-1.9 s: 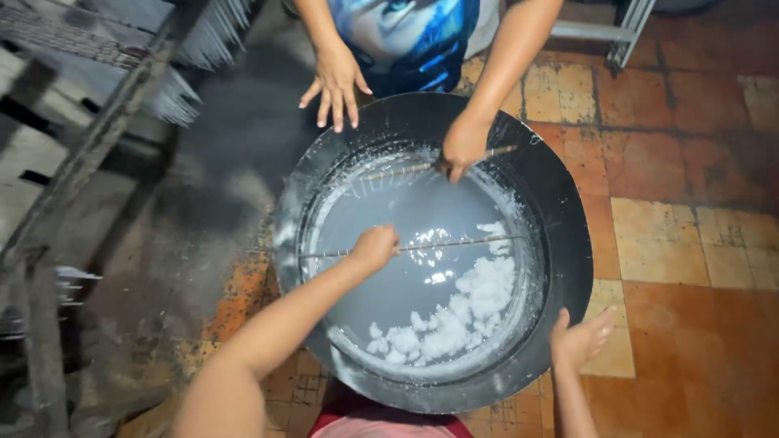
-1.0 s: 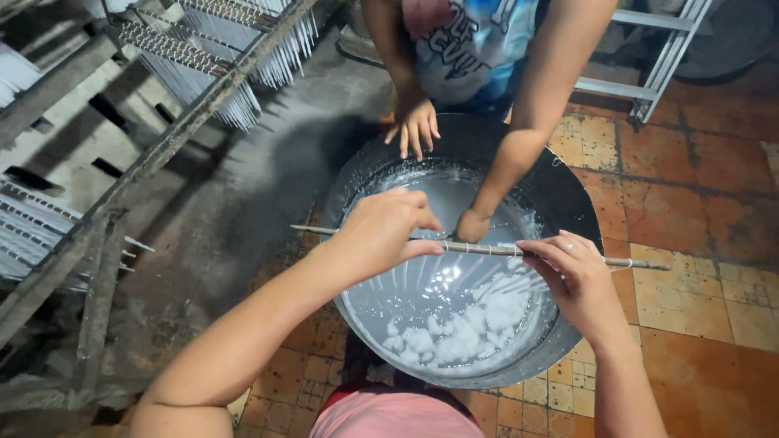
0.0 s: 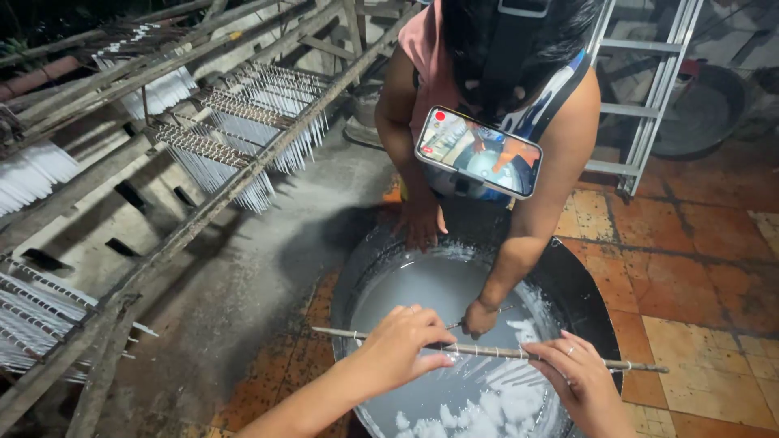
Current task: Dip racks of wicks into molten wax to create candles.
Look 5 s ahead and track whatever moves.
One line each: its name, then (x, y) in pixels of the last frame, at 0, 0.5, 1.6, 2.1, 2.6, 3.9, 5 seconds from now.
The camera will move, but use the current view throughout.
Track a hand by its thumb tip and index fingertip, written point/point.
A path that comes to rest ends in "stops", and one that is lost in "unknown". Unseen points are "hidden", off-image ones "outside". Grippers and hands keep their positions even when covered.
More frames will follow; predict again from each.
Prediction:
wooden stick with hanging wicks: (487, 354) (488, 354) (465, 332) (443, 335) (438, 350) (507, 296) (476, 290)
left hand: (452, 365)/(452, 344) (452, 369)/(453, 347) (450, 336)/(445, 332) (430, 339)/(430, 339) (426, 354)/(427, 353) (480, 278)/(474, 264) (462, 288)/(455, 279)
right hand: (534, 366)/(525, 349) (534, 367)/(526, 347) (587, 368)/(613, 353) (609, 402)/(631, 393) (610, 400)/(625, 394) (588, 298)/(567, 275) (585, 309)/(613, 279)

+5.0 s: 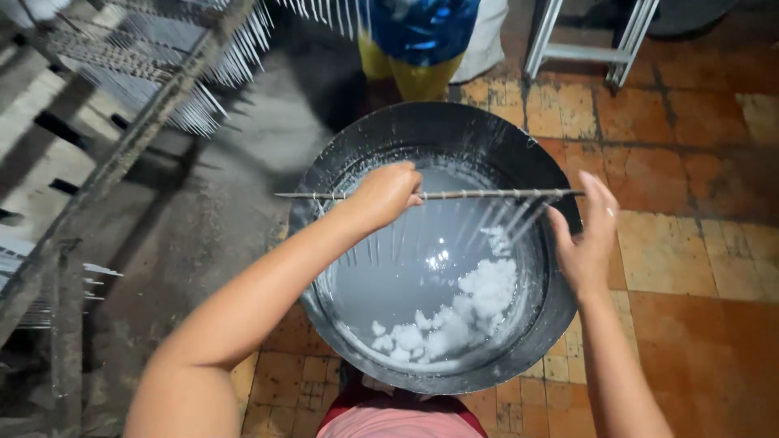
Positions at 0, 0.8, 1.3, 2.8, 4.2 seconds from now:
wooden stick with hanging wicks: (432, 202) (415, 250) (412, 251) (439, 195) (416, 256)
left hand: (417, 202)/(409, 192) (400, 256)/(401, 256) (401, 255)/(401, 254) (411, 179)/(396, 167) (409, 264)/(405, 260)
right hand: (549, 213)/(583, 177) (573, 268)/(589, 262) (574, 270)/(586, 265) (571, 270)/(582, 261) (577, 278)/(587, 278)

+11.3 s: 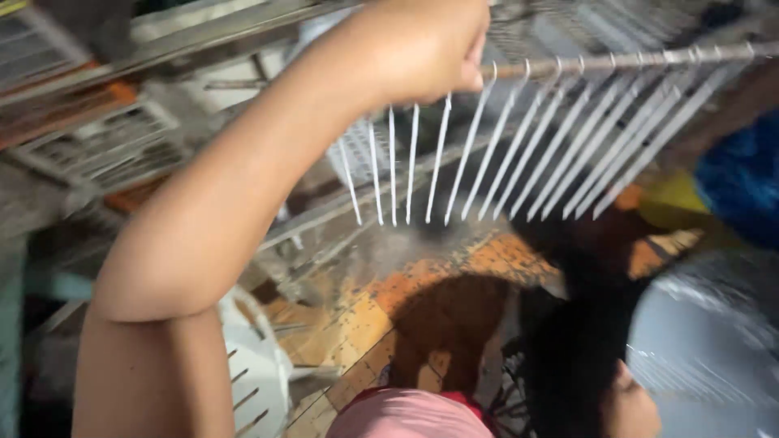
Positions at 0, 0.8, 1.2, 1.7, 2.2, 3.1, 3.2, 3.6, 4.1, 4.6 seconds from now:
wooden stick with hanging wicks: (523, 103) outside outside outside (678, 408) (644, 394) (657, 384) outside outside outside
left hand: (479, 88)/(461, 86) outside outside outside (661, 396)/(658, 398) (621, 382)/(629, 384) (636, 374)/(646, 375) outside outside outside
right hand: (616, 374)/(615, 377) outside outside outside outside outside outside outside outside outside

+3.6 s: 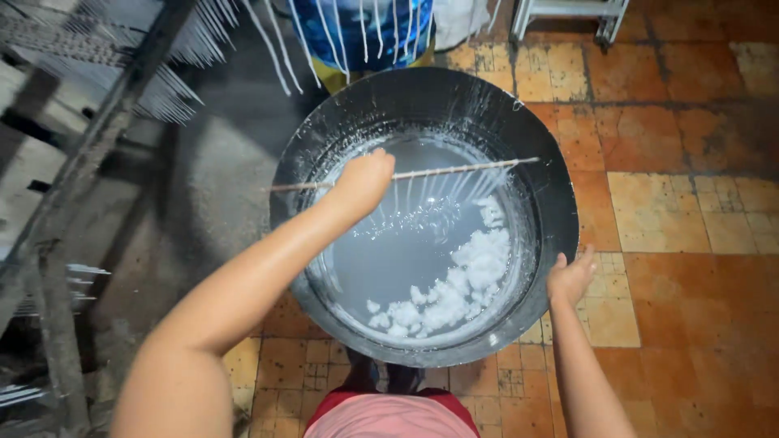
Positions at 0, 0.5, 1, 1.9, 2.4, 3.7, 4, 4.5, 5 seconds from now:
wooden stick with hanging wicks: (408, 180) (407, 199) (399, 221) (409, 244) (414, 267) (405, 239) (406, 246) (402, 234) (397, 184)
left hand: (382, 171)/(382, 173) (346, 183)/(373, 180) (358, 201)/(358, 200) (394, 227)/(386, 229) (396, 259)/(409, 260) (396, 246)/(394, 247) (394, 253)/(397, 254) (387, 244)/(391, 244) (380, 177)/(379, 182)
right hand: (560, 257)/(591, 246) (575, 198)/(570, 181) (545, 221)/(534, 204) (553, 247)/(533, 230) (641, 233)/(676, 231) (569, 251)/(575, 254) (568, 248)/(576, 251) (571, 252)/(578, 252) (580, 205)/(628, 191)

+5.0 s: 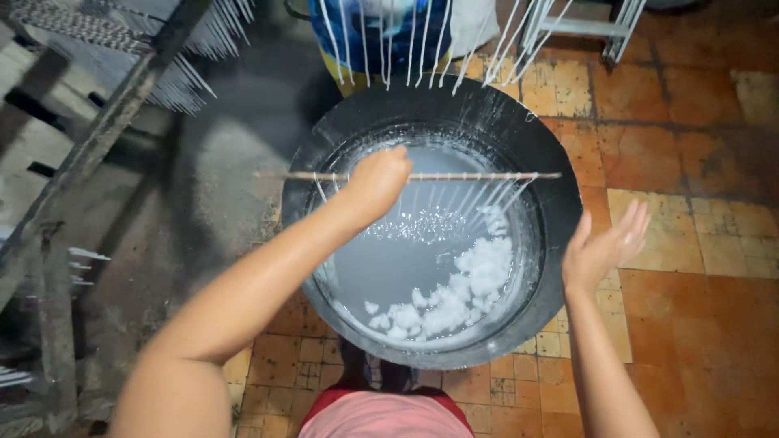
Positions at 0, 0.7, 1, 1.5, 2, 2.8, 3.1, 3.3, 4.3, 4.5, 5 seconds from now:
wooden stick with hanging wicks: (414, 183) (417, 205) (414, 200) (398, 166) (402, 231) (403, 209) (420, 192) (431, 198) (446, 237) (448, 240) (445, 253)
left hand: (397, 175)/(397, 180) (407, 187)/(397, 192) (408, 187)/(396, 192) (395, 168)/(390, 166) (387, 241)/(395, 237) (398, 207)/(395, 210) (407, 184)/(405, 184) (419, 181)/(416, 182) (500, 225)/(482, 218) (497, 236)/(480, 219) (463, 249)/(451, 237)
right hand: (591, 213)/(638, 202) (575, 210)/(573, 193) (574, 205)/(597, 160) (573, 270)/(596, 261) (571, 263)/(586, 249) (573, 270)/(591, 260) (572, 207)/(618, 189) (523, 204)/(529, 169) (558, 237)/(539, 216) (559, 239)/(539, 216) (555, 249)/(534, 227)

